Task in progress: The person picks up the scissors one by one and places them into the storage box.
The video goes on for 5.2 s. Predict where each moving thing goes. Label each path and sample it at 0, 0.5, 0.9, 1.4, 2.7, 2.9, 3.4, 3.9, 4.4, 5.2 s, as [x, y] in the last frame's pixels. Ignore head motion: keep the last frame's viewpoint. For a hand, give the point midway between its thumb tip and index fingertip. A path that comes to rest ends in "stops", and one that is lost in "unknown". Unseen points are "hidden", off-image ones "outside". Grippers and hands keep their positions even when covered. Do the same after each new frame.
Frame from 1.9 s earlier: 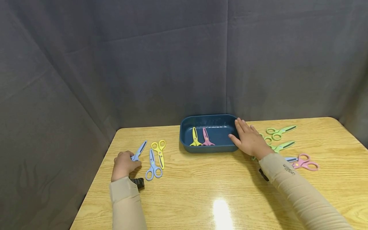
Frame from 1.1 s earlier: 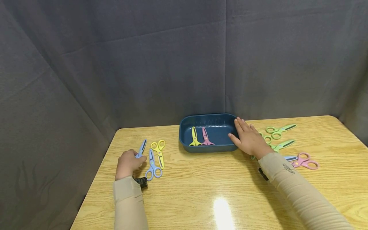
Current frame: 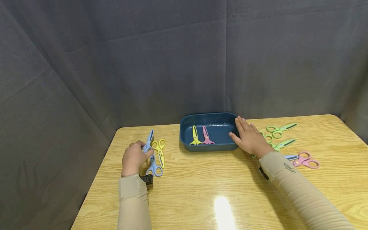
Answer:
light blue craft scissors: [148, 144] [150, 140] [158, 136] [168, 131] [196, 127] [200, 128] [200, 130] stops
left hand: [151, 146] [154, 142] [161, 139] [170, 135] [197, 131] [200, 131] [202, 135] [203, 138] [203, 137] [201, 136]

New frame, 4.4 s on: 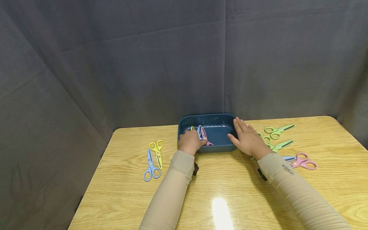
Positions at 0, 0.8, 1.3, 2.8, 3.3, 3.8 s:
left hand: [201, 138] [199, 137] [199, 134] [196, 134] [191, 136] unknown

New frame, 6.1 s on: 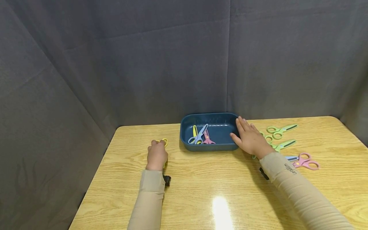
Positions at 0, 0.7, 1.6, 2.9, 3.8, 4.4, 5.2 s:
yellow craft scissors: [164, 144] [168, 147] [169, 151] [167, 138] [179, 132] [189, 127] [198, 127]
left hand: [167, 145] [172, 149] [172, 142] [165, 132] [175, 126] [183, 123] [193, 123]

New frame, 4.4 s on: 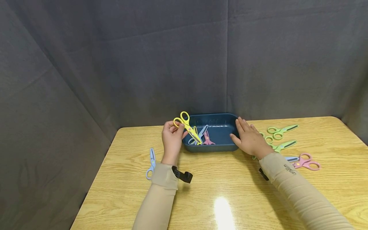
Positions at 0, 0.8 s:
yellow craft scissors: [189, 128] [198, 128]
left hand: [183, 124] [192, 124]

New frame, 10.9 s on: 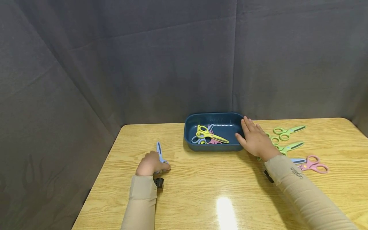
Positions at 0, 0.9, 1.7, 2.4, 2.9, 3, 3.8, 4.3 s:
light blue craft scissors: [161, 157] [164, 145] [174, 141] [185, 134] [191, 133] [192, 132] [199, 130] [199, 129]
left hand: [165, 164] [169, 151] [177, 147] [187, 143] [192, 139] [193, 138] [199, 137] [200, 135]

